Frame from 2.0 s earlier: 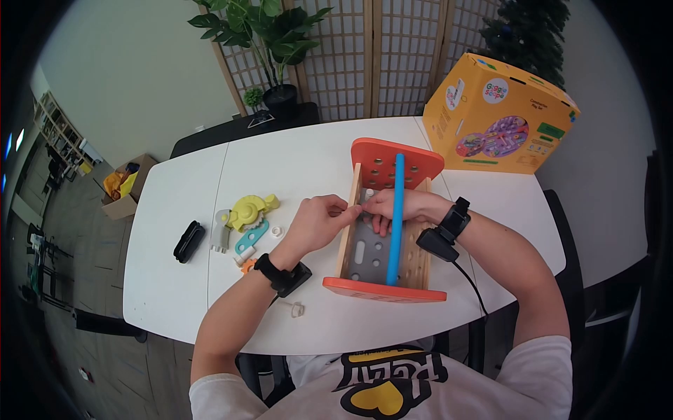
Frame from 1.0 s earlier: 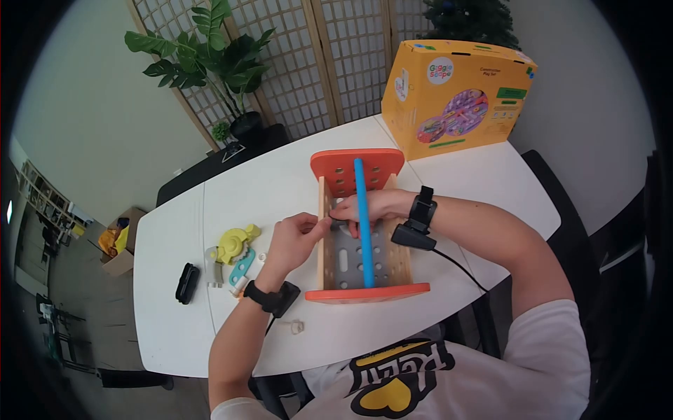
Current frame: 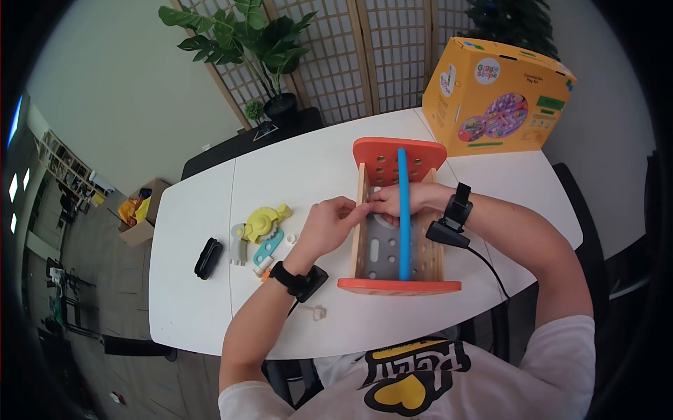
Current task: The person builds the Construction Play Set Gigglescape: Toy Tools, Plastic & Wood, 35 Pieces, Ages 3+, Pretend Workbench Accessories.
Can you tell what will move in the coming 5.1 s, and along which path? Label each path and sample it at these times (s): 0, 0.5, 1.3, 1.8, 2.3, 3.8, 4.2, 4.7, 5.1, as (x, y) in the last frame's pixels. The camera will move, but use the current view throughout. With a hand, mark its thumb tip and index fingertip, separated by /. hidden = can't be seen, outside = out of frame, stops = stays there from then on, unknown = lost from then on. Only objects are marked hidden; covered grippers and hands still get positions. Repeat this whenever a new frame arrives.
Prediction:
wooden toy workbench with red ends: (399, 219) (397, 221) (371, 211) (377, 179) (369, 186) (373, 195) stops
white toy bolt: (263, 266) (263, 266) hidden hidden hidden (258, 269) (258, 272) (230, 275) (235, 286)
left hand: (365, 210)/(354, 211) (352, 306)/(355, 281) (288, 202)/(305, 225) (281, 192)/(306, 200) (298, 214)/(300, 194) (257, 268)/(251, 264) (254, 277)/(248, 271) (234, 282)/(226, 273) (246, 296)/(232, 283)
right hand: (367, 205)/(376, 213) (422, 148)/(425, 141) (432, 149)/(423, 183) (470, 125)/(438, 126) (447, 206)/(436, 172) (405, 282)/(408, 260) (291, 298)/(284, 290) (282, 283)/(275, 277) (274, 271)/(268, 260)

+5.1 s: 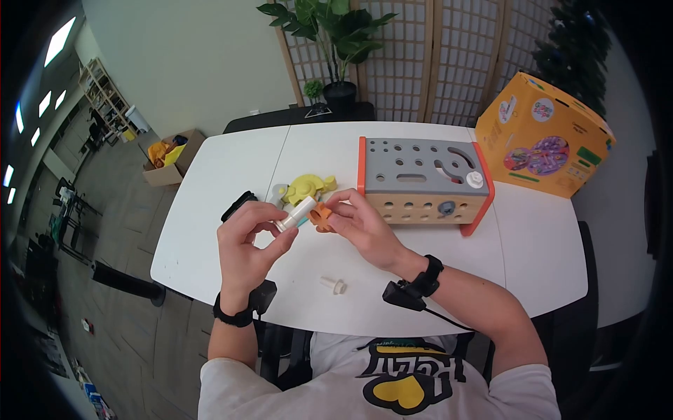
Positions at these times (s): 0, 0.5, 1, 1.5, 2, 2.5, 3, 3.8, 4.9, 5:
wooden toy workbench with red ends: (423, 184) (423, 184) (423, 184) (423, 184) (426, 184) (426, 187) (422, 187) (423, 193) (426, 219) (427, 221)
orange toy gear: (321, 217) (340, 225) (402, 239) (414, 229) (420, 220) (445, 255) stops
white toy bolt: (296, 214) (353, 221) (409, 229) (418, 219) (434, 241) (450, 262) stops
yellow-green toy circular saw: (304, 189) (304, 189) (304, 189) (304, 189) (304, 189) (304, 189) (306, 192) (391, 131) (424, 201) (424, 201)
left hand: (295, 234)/(285, 217) (352, 246)/(331, 212) (401, 256)/(387, 235) (414, 243)/(424, 189) (414, 231)/(422, 188) (335, 185)/(333, 164) (275, 198)/(279, 183) (377, 139)/(372, 107) (345, 310)/(326, 297) (343, 311)/(327, 300)
right hand: (329, 217)/(324, 207) (356, 235)/(358, 205) (403, 253)/(405, 233) (414, 240)/(414, 223) (418, 233)/(418, 213) (463, 217)/(465, 203) (462, 182)/(459, 165) (469, 183)/(458, 168) (486, 191)/(470, 175) (488, 191)/(470, 174)

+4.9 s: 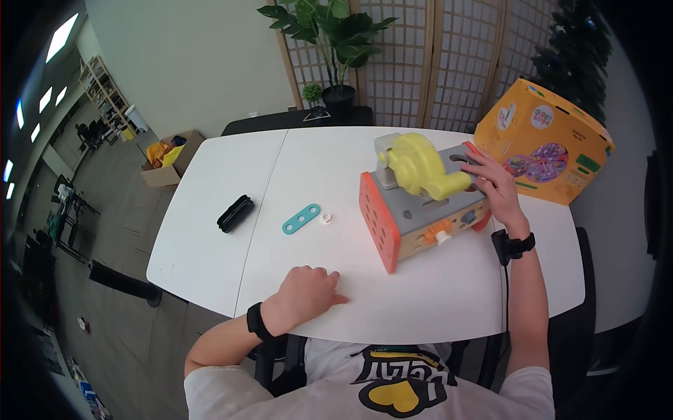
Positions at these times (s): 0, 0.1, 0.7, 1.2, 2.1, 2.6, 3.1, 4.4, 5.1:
white toy bolt: hidden hidden (356, 230) (366, 216) (368, 215) (368, 214) (363, 220) stops
white toy nut: (327, 218) (327, 218) hidden hidden hidden hidden hidden (394, 231) (380, 219)
left hand: (343, 298)/(325, 285) (341, 300)/(325, 288) (348, 245)/(355, 235) (364, 221)/(363, 204) (349, 182)/(350, 189) (355, 205)/(356, 216) (325, 224)/(325, 214) (343, 205)/(343, 202) (352, 221)/(353, 216)
right hand: (481, 182)/(465, 167) (483, 181)/(466, 166) (482, 181)/(467, 166) (488, 184)/(482, 153) (475, 153)/(472, 167) (462, 171)/(467, 187) (483, 179)/(492, 171) (395, 237)/(395, 231) (382, 221)/(381, 219)

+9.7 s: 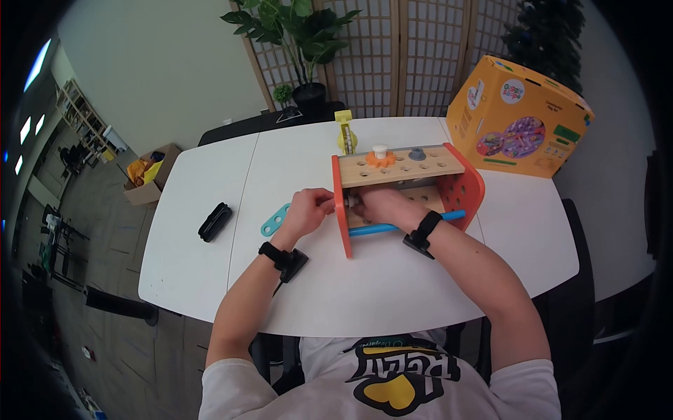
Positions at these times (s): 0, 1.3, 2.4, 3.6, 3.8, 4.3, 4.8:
right hand: (357, 209)/(355, 196) (357, 208)/(353, 197) (357, 208)/(349, 196) (473, 132)/(470, 138) (460, 150)/(451, 158) (469, 181)/(459, 156) (460, 216)/(466, 167)

